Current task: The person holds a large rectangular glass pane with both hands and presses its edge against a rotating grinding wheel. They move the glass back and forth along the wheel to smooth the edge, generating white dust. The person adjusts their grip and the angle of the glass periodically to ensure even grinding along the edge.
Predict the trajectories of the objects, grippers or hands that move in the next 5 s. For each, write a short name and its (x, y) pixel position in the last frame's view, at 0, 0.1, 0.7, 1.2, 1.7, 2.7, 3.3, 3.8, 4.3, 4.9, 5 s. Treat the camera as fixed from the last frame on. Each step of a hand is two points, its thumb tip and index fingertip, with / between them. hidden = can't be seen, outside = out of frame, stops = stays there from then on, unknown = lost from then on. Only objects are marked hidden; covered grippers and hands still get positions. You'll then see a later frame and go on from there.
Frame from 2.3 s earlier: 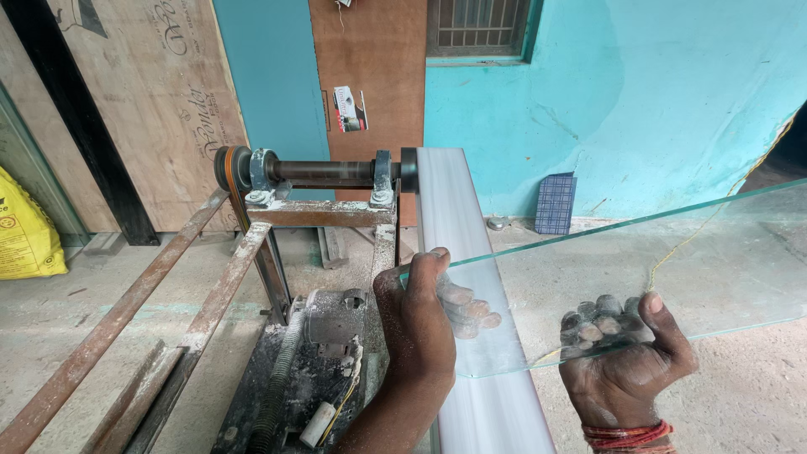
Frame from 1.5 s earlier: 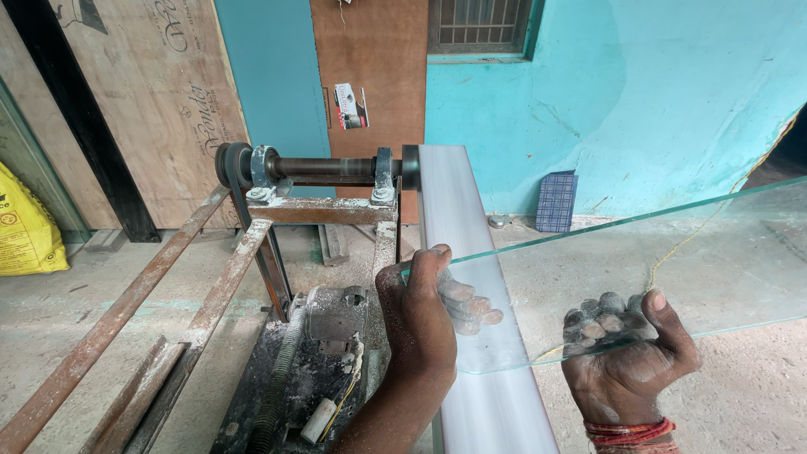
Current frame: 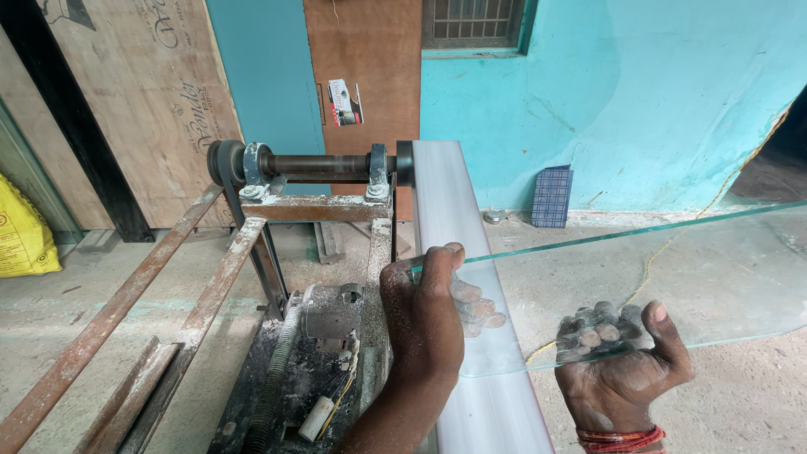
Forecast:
large clear glass pane: (627, 294) (627, 298) (630, 299) (629, 300) (628, 296) (628, 296) (626, 304) (630, 313) (627, 316) (625, 301) (624, 300)
left hand: (456, 252)/(465, 284) (458, 251)/(466, 271) (459, 249)/(462, 294) (457, 252)/(471, 278) (451, 255)/(463, 280) (441, 258)/(456, 270) (457, 261)/(464, 270) (464, 260)/(471, 273) (462, 259)/(473, 275) (437, 262)/(451, 267) (438, 262)/(452, 273)
right hand: (660, 303)/(638, 339) (658, 305)/(638, 337) (663, 309)/(637, 339) (666, 312)/(640, 345) (665, 307)/(638, 336) (663, 311)/(637, 337) (670, 314)/(639, 345) (664, 335)/(627, 324) (662, 337)/(626, 332) (647, 322)/(651, 323) (642, 325)/(659, 321)

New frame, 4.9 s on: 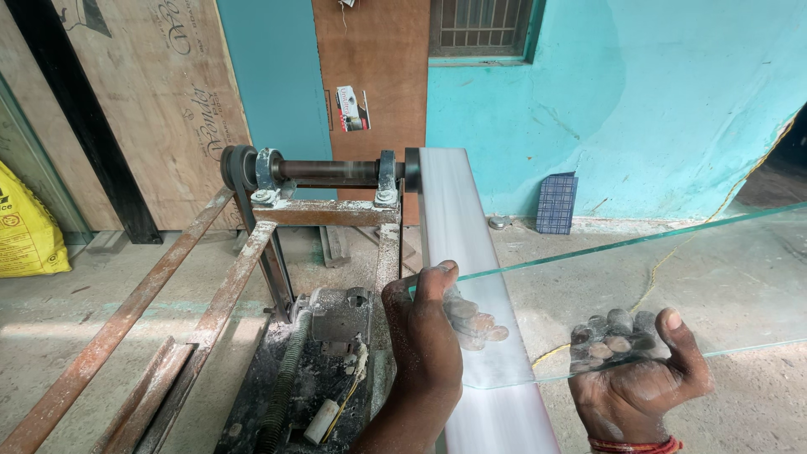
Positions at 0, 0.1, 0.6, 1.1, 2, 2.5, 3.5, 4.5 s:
large clear glass pane: (630, 306) (629, 305) (630, 300) (626, 288) (626, 271) (615, 253) (615, 250) (598, 215)
left hand: (445, 267)/(457, 272) (445, 266)/(458, 277) (434, 277)/(449, 272) (424, 279)/(441, 276) (402, 293)/(422, 302) (391, 303)/(414, 298) (382, 288)/(420, 299) (374, 303)/(408, 311)
right hand: (651, 326)/(655, 327) (646, 330)/(663, 326) (590, 339)/(649, 321) (666, 311)/(663, 319) (668, 285)/(652, 307) (630, 288)/(661, 267) (722, 264)/(653, 238) (684, 219)/(617, 271)

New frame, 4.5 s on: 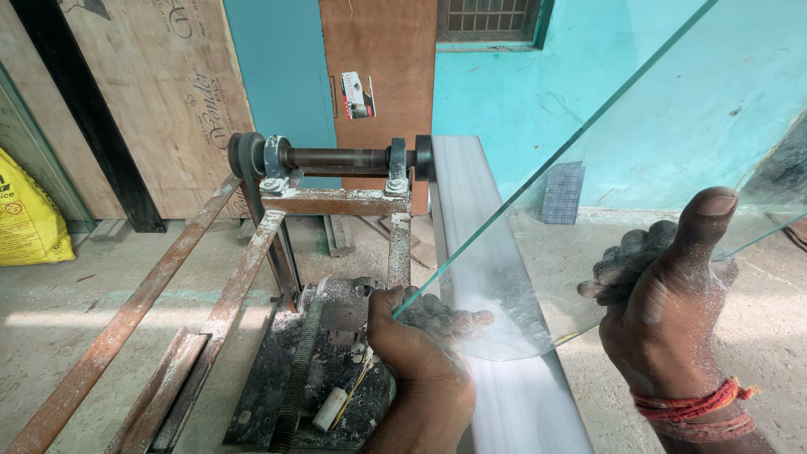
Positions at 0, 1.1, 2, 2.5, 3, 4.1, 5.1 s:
large clear glass pane: (630, 199) (642, 176) (642, 178) (632, 176) (628, 176) (635, 183) (627, 162)
left hand: (394, 289)/(428, 298) (393, 280)/(416, 300) (399, 281)/(416, 296) (395, 287)/(413, 299) (397, 290)/(420, 296) (411, 273)/(430, 267) (405, 287)/(419, 298)
right hand: (726, 203)/(645, 257) (685, 177)/(655, 263) (700, 186)/(652, 259) (683, 178)/(650, 256) (682, 182)/(651, 257) (710, 194)/(642, 242) (662, 183)/(639, 229)

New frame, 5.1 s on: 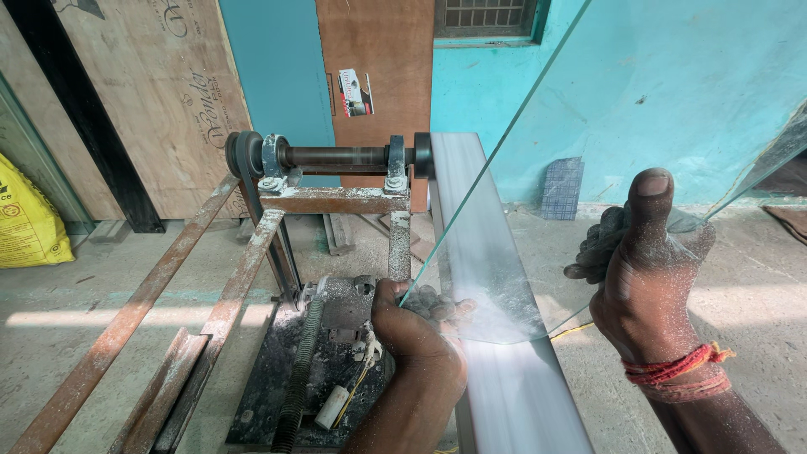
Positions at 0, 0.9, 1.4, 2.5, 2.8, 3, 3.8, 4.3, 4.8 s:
large clear glass pane: (620, 154) (626, 146) (632, 143) (628, 141) (624, 138) (624, 138) (625, 139) (629, 144) (624, 136)
left hand: (401, 282)/(416, 292) (399, 280)/(421, 279) (398, 278)/(420, 277) (399, 280)/(420, 285) (400, 282)/(417, 283) stops
right hand: (654, 173)/(633, 220) (706, 181)/(622, 226) (697, 178)/(620, 228) (731, 177)/(625, 227) (729, 173)/(638, 162) (713, 184)/(633, 177) (727, 182)/(613, 219) (733, 181)/(620, 221) (723, 185)/(620, 243)

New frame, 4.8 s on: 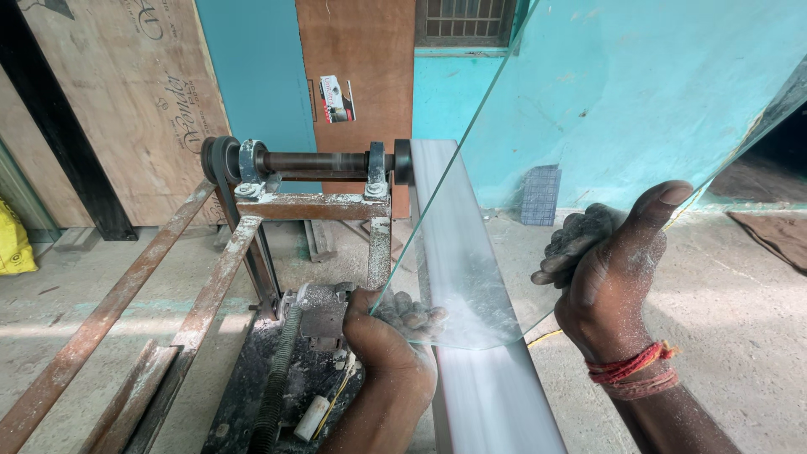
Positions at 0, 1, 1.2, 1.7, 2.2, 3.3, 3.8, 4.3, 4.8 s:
large clear glass pane: (596, 149) (591, 149) (593, 149) (592, 149) (589, 149) (596, 150) (609, 157) stops
left hand: (380, 288)/(393, 288) (380, 292)/(390, 298) (382, 293)/(394, 298) (381, 289)/(399, 298) (382, 294)/(397, 300) (385, 296)/(400, 302) (385, 297)/(398, 301) (382, 297)/(403, 302) (383, 298)/(396, 301)
right hand: (689, 199)/(594, 253) (685, 200)/(583, 251) (685, 191)/(592, 252) (677, 181)/(604, 248) (680, 181)/(598, 248) (687, 184)/(597, 214) (696, 203)/(600, 238) (697, 199)/(623, 189) (701, 201)/(600, 228)

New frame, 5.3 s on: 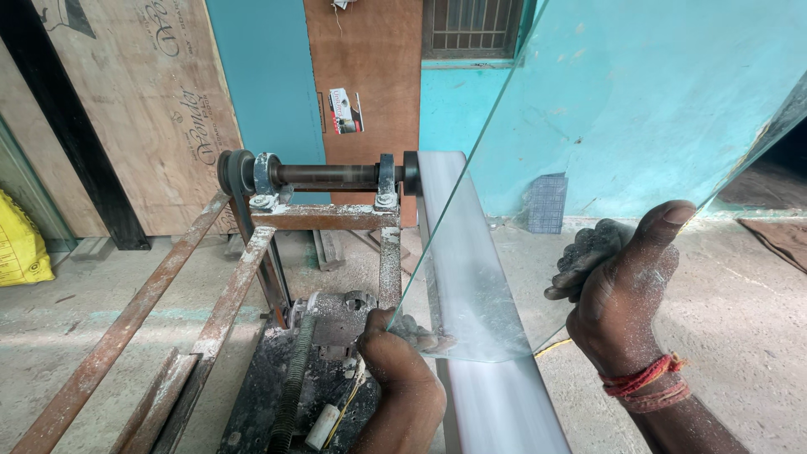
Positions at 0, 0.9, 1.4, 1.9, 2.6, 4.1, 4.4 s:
large clear glass pane: (603, 159) (582, 151) (595, 154) (602, 158) (617, 170) (638, 280) (635, 281)
left hand: (391, 308)/(408, 310) (386, 309)/(402, 310) (387, 314)/(404, 314) (387, 309)/(403, 310) (390, 311)/(407, 314) (460, 240)/(462, 289) (446, 255)/(452, 295)
right hand: (685, 211)/(599, 235) (660, 196)/(584, 252) (675, 199)/(593, 251) (680, 205)/(594, 238) (696, 212)/(608, 265) (764, 285)/(663, 295) (756, 285)/(664, 303)

